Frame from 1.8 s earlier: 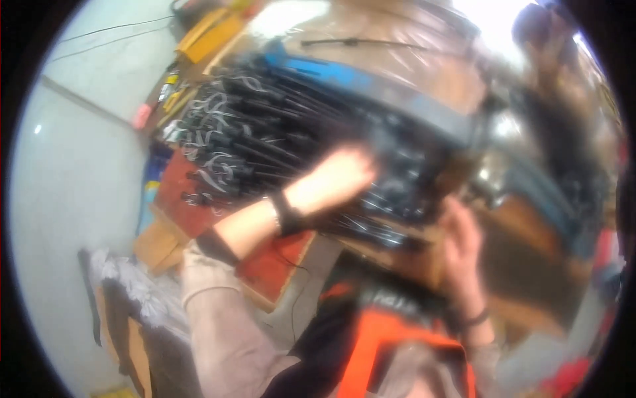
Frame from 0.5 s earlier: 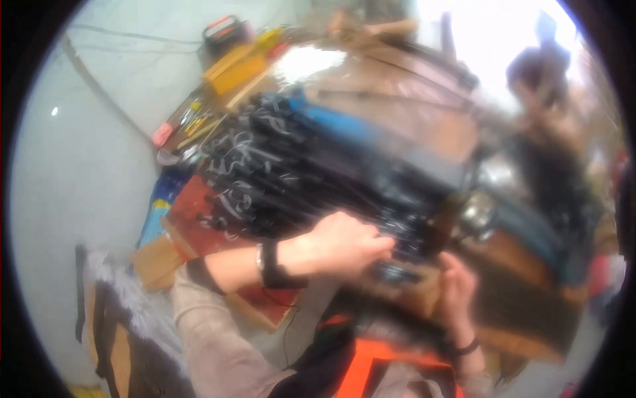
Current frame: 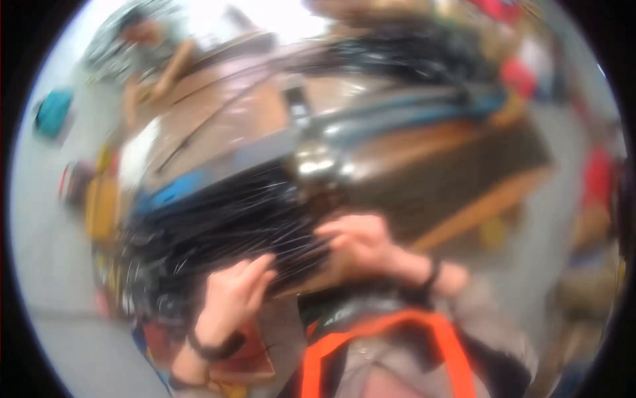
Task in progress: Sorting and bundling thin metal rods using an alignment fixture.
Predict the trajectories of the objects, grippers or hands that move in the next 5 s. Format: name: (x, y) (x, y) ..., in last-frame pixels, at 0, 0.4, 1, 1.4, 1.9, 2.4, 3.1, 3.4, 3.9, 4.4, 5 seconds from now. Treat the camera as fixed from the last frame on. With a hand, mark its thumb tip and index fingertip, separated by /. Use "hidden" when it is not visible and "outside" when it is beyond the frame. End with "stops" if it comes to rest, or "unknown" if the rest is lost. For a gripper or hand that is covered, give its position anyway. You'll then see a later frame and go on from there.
black umbrella shaft: (243, 267) (241, 273) (279, 155) (320, 129) (270, 151) (266, 188) (167, 143) (164, 177) (171, 182) (210, 162) (218, 156)
long coil spring: (397, 214) (378, 221) (421, 151) (425, 137) (401, 132) (375, 165) (261, 53) (305, 73) hidden hidden hidden
fixture sliding carriage: (462, 98) (462, 98) (462, 98) (462, 98) (462, 98) (462, 98) (462, 98) (462, 98) (453, 93) (444, 89) (413, 110)
left hand: (265, 274)/(266, 261) (256, 278)/(258, 271) (301, 163)/(310, 154) (329, 132)/(343, 120) (267, 159)/(279, 139) (265, 197)/(277, 174) (167, 148)/(164, 137) (164, 180)/(160, 171) (177, 179)/(173, 170) (281, 130)/(273, 134) (279, 134)/(274, 139)
right hand: (330, 243)/(321, 231) (326, 256)/(315, 238) (391, 161)/(396, 126) (401, 146)/(408, 117) (398, 138)/(394, 125) (351, 173)/(352, 154) (341, 109)/(337, 105) (287, 113)/(284, 113) (332, 112)/(335, 110) (439, 95)/(439, 91) (402, 127)/(396, 116)

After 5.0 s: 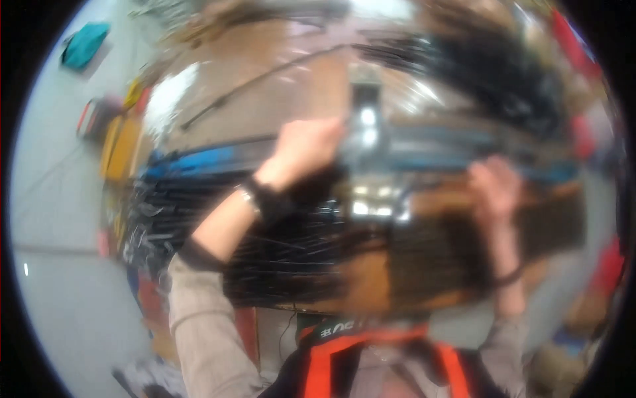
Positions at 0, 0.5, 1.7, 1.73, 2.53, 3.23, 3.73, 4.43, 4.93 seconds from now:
black umbrella shaft: (260, 139) (296, 135) (235, 111) (235, 111) hidden hidden hidden hidden hidden
black umbrella shaft: hidden hidden hidden hidden (254, 254) (323, 237) (403, 156) (383, 157) (319, 161)
long coil spring: hidden hidden hidden hidden (430, 235) (453, 239) (497, 192) (491, 207) (468, 196)
fixture sliding carriage: (492, 159) (540, 162) stops
left hand: (341, 133)/(332, 136) (335, 131)/(329, 134) (277, 231)/(268, 228) (274, 226)/(266, 223) (314, 253)/(315, 242) (331, 251)/(349, 240) (436, 182)/(457, 174) (403, 175)/(428, 168) (322, 164)/(339, 154)
right hand: (478, 179)/(478, 165) (435, 193)/(439, 180) (430, 240)/(437, 236) (427, 246)/(434, 241) (400, 240)/(397, 236) (410, 249)/(412, 235) (495, 195)/(500, 182) (482, 205)/(491, 184) (463, 193)/(468, 174)

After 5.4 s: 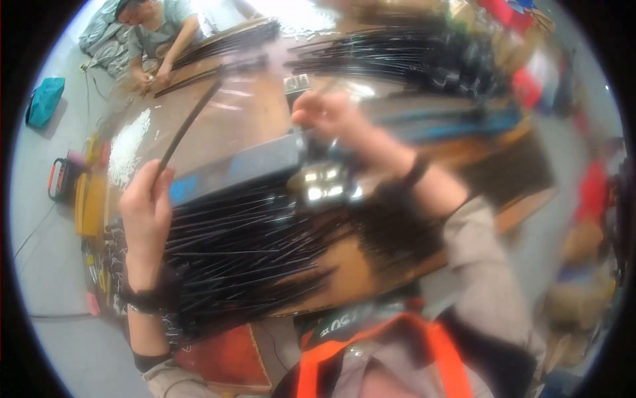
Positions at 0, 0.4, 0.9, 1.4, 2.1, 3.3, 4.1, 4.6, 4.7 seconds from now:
black umbrella shaft: (159, 172) (164, 188) (201, 172) (220, 177) (226, 164) (199, 109) stops
black umbrella shaft: hidden hidden hidden hidden hidden hidden (249, 252) (303, 242) (321, 224)
long coil spring: (323, 88) (268, 110) hidden hidden hidden hidden hidden hidden hidden
long coil spring: hidden hidden hidden hidden hidden hidden (406, 214) (404, 214) (416, 201)
fixture sliding carriage: (477, 115) (477, 115) (455, 100) (454, 101) (477, 113) stops
left hand: (166, 172)/(162, 166) (163, 192)/(160, 186) (251, 157)/(250, 154) (282, 142)/(271, 148) (270, 143)/(268, 146) (247, 252)/(239, 241) (280, 244)/(286, 231) (322, 241)/(333, 225) (332, 227)/(346, 209)
right hand: (302, 117)/(301, 111) (278, 138)/(278, 132) (444, 108)/(446, 108) (450, 110)/(451, 108) (392, 173)/(391, 157) (373, 210)/(370, 201) (363, 231)/(361, 213) (365, 237)/(361, 208) (382, 219)/(384, 191)

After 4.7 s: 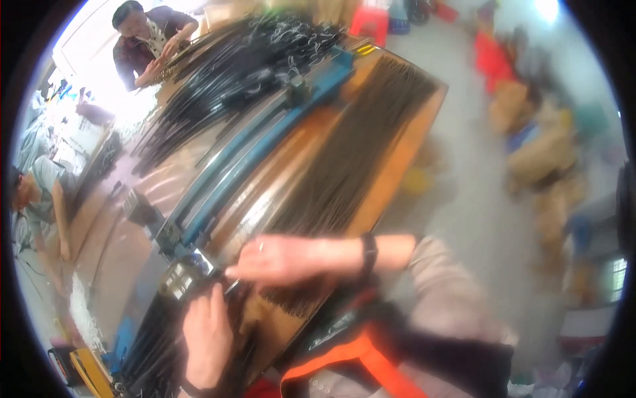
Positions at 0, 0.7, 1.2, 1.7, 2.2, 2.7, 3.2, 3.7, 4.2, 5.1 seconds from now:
black umbrella shaft: (209, 310) (188, 240) (161, 269) (132, 299) (110, 338) (122, 341) (132, 298) (142, 307) (138, 296) (137, 294)
long coil spring: (273, 234) (301, 144) (261, 184) (247, 199) (146, 198) (132, 247) hidden hidden hidden hidden
fixture sliding carriage: (297, 92) (297, 92) (297, 92) (297, 92) (297, 92) (297, 92) (277, 99) (286, 94) (230, 176) (299, 92)
left hand: (220, 306)/(218, 286) (214, 228)/(222, 205) (164, 266)/(170, 241) (130, 302)/(127, 285) (107, 346)/(98, 338) (117, 347)/(110, 341) (151, 266)/(149, 267) (155, 252)/(154, 260) stops
right hand: (256, 270)/(233, 252) (308, 137)/(306, 124) (252, 214)/(242, 195) (242, 200)/(234, 188) (144, 236)/(140, 231) (155, 253)/(151, 247) (267, 114)/(264, 113) (277, 110)/(274, 108) (239, 193)/(226, 191) (231, 221)/(223, 217)

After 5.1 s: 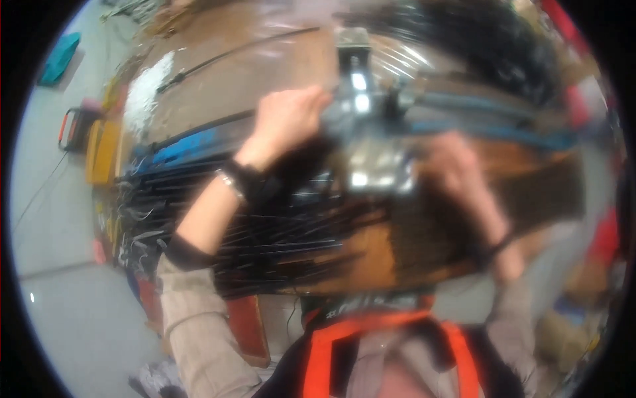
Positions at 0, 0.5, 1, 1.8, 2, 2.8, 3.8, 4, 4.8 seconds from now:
black umbrella shaft: (243, 115) (225, 84) (232, 94) (232, 94) (232, 94) hidden hidden hidden hidden
black umbrella shaft: hidden hidden hidden (241, 214) (232, 195) (327, 236) (395, 130) (367, 145) (120, 110)
long coil spring: hidden hidden hidden (425, 201) (428, 198) (454, 222) (497, 164) (470, 176) outside
left hand: (321, 99)/(312, 103) (240, 86)/(245, 78) (266, 211)/(256, 210) (304, 199)/(291, 200) (305, 189)/(291, 191) (372, 233)/(364, 230) (405, 146)/(435, 135) (382, 149)/(416, 138) (121, 125)/(118, 100)
right hand: (432, 153)/(429, 142) (404, 219)/(411, 192) (401, 209)/(414, 203) (392, 214)/(393, 208) (394, 211)/(394, 205) (400, 233)/(400, 213) (497, 162)/(506, 145) (470, 175)/(478, 154) (445, 128)/(443, 125)

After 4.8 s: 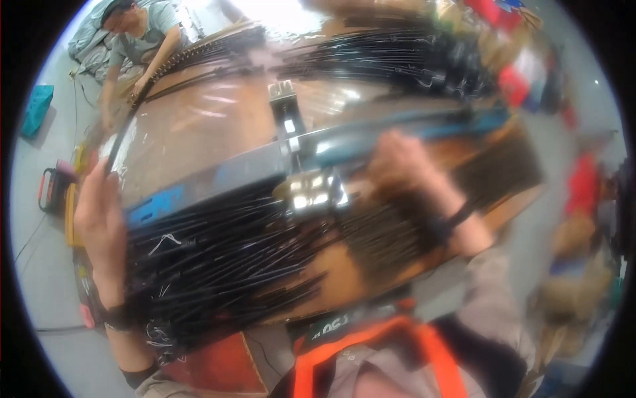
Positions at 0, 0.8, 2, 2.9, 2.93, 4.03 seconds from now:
black umbrella shaft: (107, 169) (244, 222) (146, 215) (188, 177) (186, 181) (217, 170)
long coil spring: (184, 55) (378, 188) (294, 93) hidden hidden hidden
fixture sliding carriage: (465, 116) (465, 116) (465, 116) (449, 106) (445, 103) (319, 140)
left hand: (109, 181)/(105, 160) (256, 232)/(264, 215) (146, 218)/(142, 212) (251, 160)/(248, 159) (262, 152)/(258, 152) (264, 151)/(258, 156)
right hand: (378, 148)/(376, 145) (372, 196)/(372, 187) (279, 133)/(278, 126) (436, 110)/(435, 108) (439, 110)/(438, 108) (378, 174)/(375, 162)

